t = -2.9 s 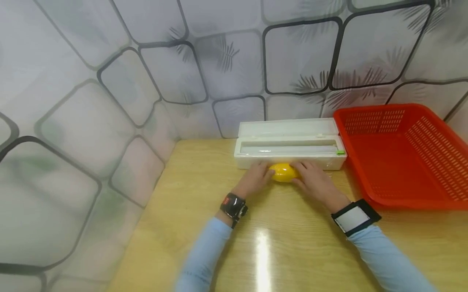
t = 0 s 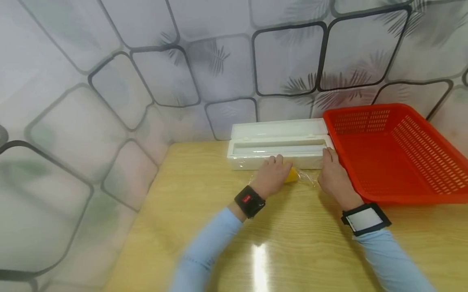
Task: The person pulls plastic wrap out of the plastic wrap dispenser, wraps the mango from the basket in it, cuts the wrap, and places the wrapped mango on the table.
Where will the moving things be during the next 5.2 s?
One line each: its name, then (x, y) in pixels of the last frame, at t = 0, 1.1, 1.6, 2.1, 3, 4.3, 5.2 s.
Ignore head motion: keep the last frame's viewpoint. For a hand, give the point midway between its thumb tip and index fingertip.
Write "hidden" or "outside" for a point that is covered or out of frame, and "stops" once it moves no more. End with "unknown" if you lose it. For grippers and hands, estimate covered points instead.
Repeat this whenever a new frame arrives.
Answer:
yellow mango: (287, 174) (281, 185) stops
sheet of clear plastic wrap: (294, 173) (301, 182) stops
left hand: (284, 169) (306, 160) (322, 152) (326, 151) (317, 149) (253, 154) (232, 154)

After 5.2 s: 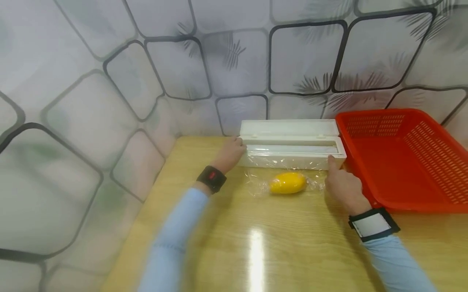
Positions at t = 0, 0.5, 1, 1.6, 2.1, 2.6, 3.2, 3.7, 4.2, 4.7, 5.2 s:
sheet of clear plastic wrap: (288, 178) (288, 178) (287, 176) (288, 174) (288, 175) (288, 176) (288, 185) (288, 188) (288, 190) (287, 183) (288, 182)
left hand: (242, 151) (238, 152) (237, 154) (249, 153) (249, 154) (248, 159) (243, 180) (243, 195) (245, 199) (247, 190) (283, 180)
right hand: (330, 166) (329, 167) (330, 166) (325, 156) (326, 159) (329, 164) (332, 192) (330, 205) (324, 204) (328, 200) (292, 179)

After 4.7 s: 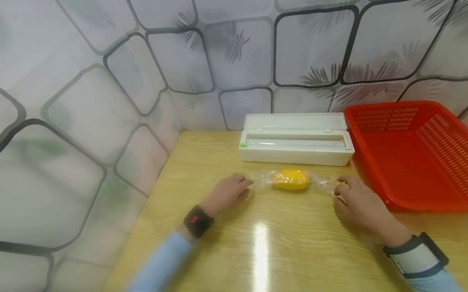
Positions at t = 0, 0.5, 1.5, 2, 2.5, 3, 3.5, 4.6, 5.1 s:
yellow mango: (291, 179) (293, 179) (292, 176) (288, 178) (289, 166) (294, 160) (294, 160) (292, 158) (292, 157)
sheet of clear plastic wrap: (292, 179) (293, 179) (292, 176) (288, 178) (288, 168) (294, 162) (293, 162) (290, 159) (290, 158)
left hand: (251, 187) (288, 176) (287, 175) (285, 175) (285, 166) (284, 161) (286, 159) (292, 152) (290, 147)
right hand: (334, 197) (297, 176) (296, 178) (285, 179) (289, 168) (292, 161) (295, 161) (293, 159) (291, 159)

